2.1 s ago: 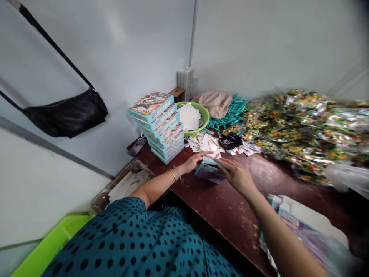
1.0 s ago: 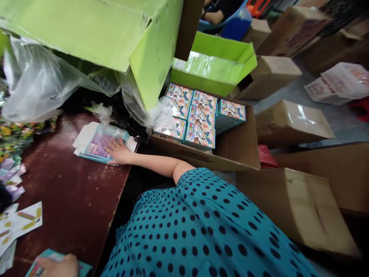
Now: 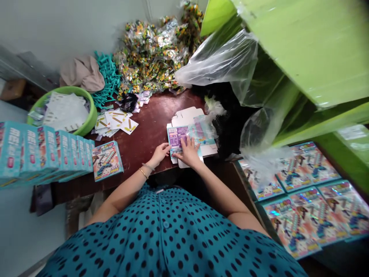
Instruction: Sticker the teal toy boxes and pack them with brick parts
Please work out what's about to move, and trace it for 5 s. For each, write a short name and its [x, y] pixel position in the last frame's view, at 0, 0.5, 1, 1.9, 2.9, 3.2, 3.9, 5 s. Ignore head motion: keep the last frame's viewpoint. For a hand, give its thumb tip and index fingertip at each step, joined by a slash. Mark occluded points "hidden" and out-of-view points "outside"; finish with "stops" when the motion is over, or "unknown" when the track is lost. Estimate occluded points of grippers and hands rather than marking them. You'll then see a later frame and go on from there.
teal toy box: [186, 137] [151, 144] [144, 167] [144, 177] [151, 147] [143, 151] [123, 154] [117, 157]
white sticker card: hidden hidden hidden [126, 128] [126, 128] [126, 128] [141, 134] [160, 165]
left hand: [172, 146]/[172, 146] [148, 150]/[148, 146] [132, 155]/[126, 147] [125, 166]/[129, 159] [119, 159]/[117, 148] [158, 163]/[145, 148] [105, 153]/[111, 156] [94, 161]/[99, 166]
right hand: [173, 152]/[181, 138] [156, 151]/[168, 134] [149, 154]/[147, 148] [134, 162]/[130, 161] [139, 163]/[133, 151] [153, 146]/[152, 136] [144, 149]/[146, 135] [164, 173]/[159, 170]

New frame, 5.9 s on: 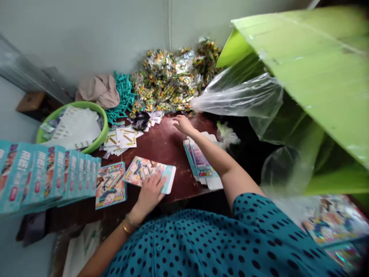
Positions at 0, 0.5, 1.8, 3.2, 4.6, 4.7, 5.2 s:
clear bag of small bricks: hidden hidden [132, 135] [152, 153] [160, 155] [162, 154] [179, 148]
teal plastic stick piece: hidden hidden hidden [158, 152] hidden hidden [155, 166]
black studded brick plates: hidden hidden hidden hidden [170, 160] [173, 160] [183, 154]
left hand: [163, 191]/[167, 179] [144, 148]/[150, 149] [133, 141]/[128, 136] [145, 148]/[145, 145] [162, 157]/[161, 161] [163, 156]/[164, 161] [161, 161]/[157, 163]
right hand: [174, 124]/[173, 120] [171, 107]/[170, 108] [134, 100]/[133, 101] [168, 155]/[166, 155] [168, 166]/[165, 161] [172, 164]/[171, 158] [181, 160]/[181, 153]

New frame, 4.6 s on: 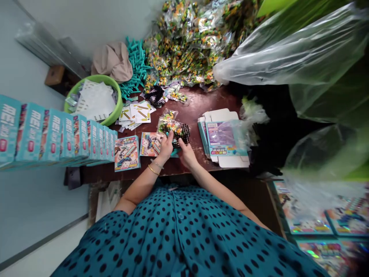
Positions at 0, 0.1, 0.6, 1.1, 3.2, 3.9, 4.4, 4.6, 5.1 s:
teal toy box: [157, 145] [157, 145] [157, 145] [160, 144] [171, 144] [169, 150] [170, 152] [169, 151] [177, 147]
clear bag of small bricks: [172, 129] [174, 129] [193, 122] [204, 128] hidden hidden hidden hidden hidden
teal plastic stick piece: hidden hidden [165, 140] [200, 132] hidden hidden hidden hidden hidden
black studded brick plates: [182, 135] [184, 135] [195, 130] [218, 135] hidden hidden hidden hidden hidden
left hand: [173, 131]/[172, 136] [175, 131]/[175, 135] [172, 135]/[168, 137] [190, 153]/[186, 139] unknown
right hand: [179, 139]/[176, 136] [183, 137]/[182, 133] [193, 135]/[194, 129] [210, 138]/[214, 134] [183, 129]/[179, 131] [173, 151]/[164, 143] [178, 154]/[169, 147] [178, 153]/[169, 147] [179, 150]/[174, 142]

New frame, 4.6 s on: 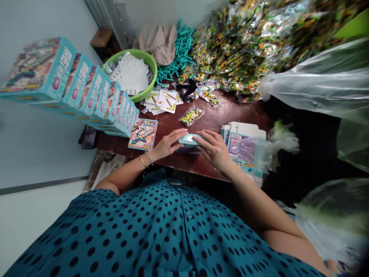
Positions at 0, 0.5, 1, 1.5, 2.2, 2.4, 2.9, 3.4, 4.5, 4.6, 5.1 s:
teal toy box: [190, 142] [198, 142] [168, 136] [142, 133] stops
teal toy box: [246, 152] [246, 152] [246, 152] [247, 148] [247, 148] [247, 148] [185, 141] [188, 143] [176, 164] stops
left hand: [183, 147]/[189, 136] [188, 148]/[185, 135] [164, 158]/[167, 148] [158, 143]/[160, 137] [199, 163]/[201, 161] [193, 160]/[193, 157] [173, 135]/[174, 130] [180, 134]/[179, 120] [168, 142]/[173, 138] unknown
right hand: [198, 147]/[192, 138] [201, 145]/[200, 134] [177, 125]/[182, 114] [218, 151]/[229, 142] [232, 136]/[236, 130] [232, 126]/[231, 130] [192, 134]/[207, 117] [206, 141]/[203, 129] [183, 150]/[178, 146] [183, 154]/[176, 150] [188, 159]/[187, 154]

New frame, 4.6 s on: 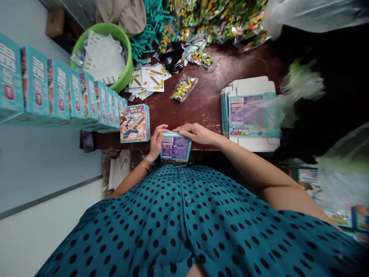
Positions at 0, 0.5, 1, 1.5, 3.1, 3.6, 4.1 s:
teal toy box: [175, 148] [175, 147] [186, 128] [175, 121] [163, 139] [161, 99] [155, 98]
clear bag of small bricks: [183, 88] [183, 88] [183, 88] [192, 83] [198, 78] stops
right hand: [179, 135]/[172, 133] [186, 138]/[184, 134] [180, 130]/[175, 121] [190, 95]/[188, 83] [164, 127]/[158, 125] [192, 40]/[189, 37] [204, 25]/[202, 42]

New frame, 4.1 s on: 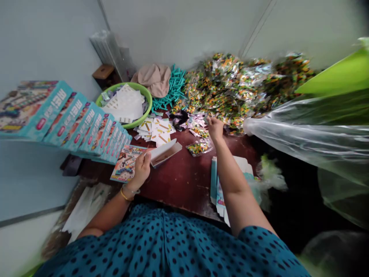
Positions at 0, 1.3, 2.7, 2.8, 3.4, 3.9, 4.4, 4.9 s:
teal toy box: [163, 154] [179, 173] [179, 173] [179, 173] [179, 173] [179, 173] [175, 172] [182, 167]
clear bag of small bricks: [199, 147] [172, 167] [158, 170] [157, 168] [153, 154] [159, 168] [203, 179] [204, 191]
black studded brick plates: hidden hidden [164, 163] [163, 161] [160, 152] [162, 154] [210, 173] [204, 175]
teal plastic stick piece: hidden hidden hidden hidden hidden [155, 158] [202, 178] [198, 183]
left hand: [150, 151]/[155, 152] [174, 168]/[178, 164] [161, 168]/[161, 163] [160, 167]/[160, 163] [150, 153]/[155, 155] [161, 159]/[162, 157] [187, 203]/[190, 180] [186, 178]/[191, 165]

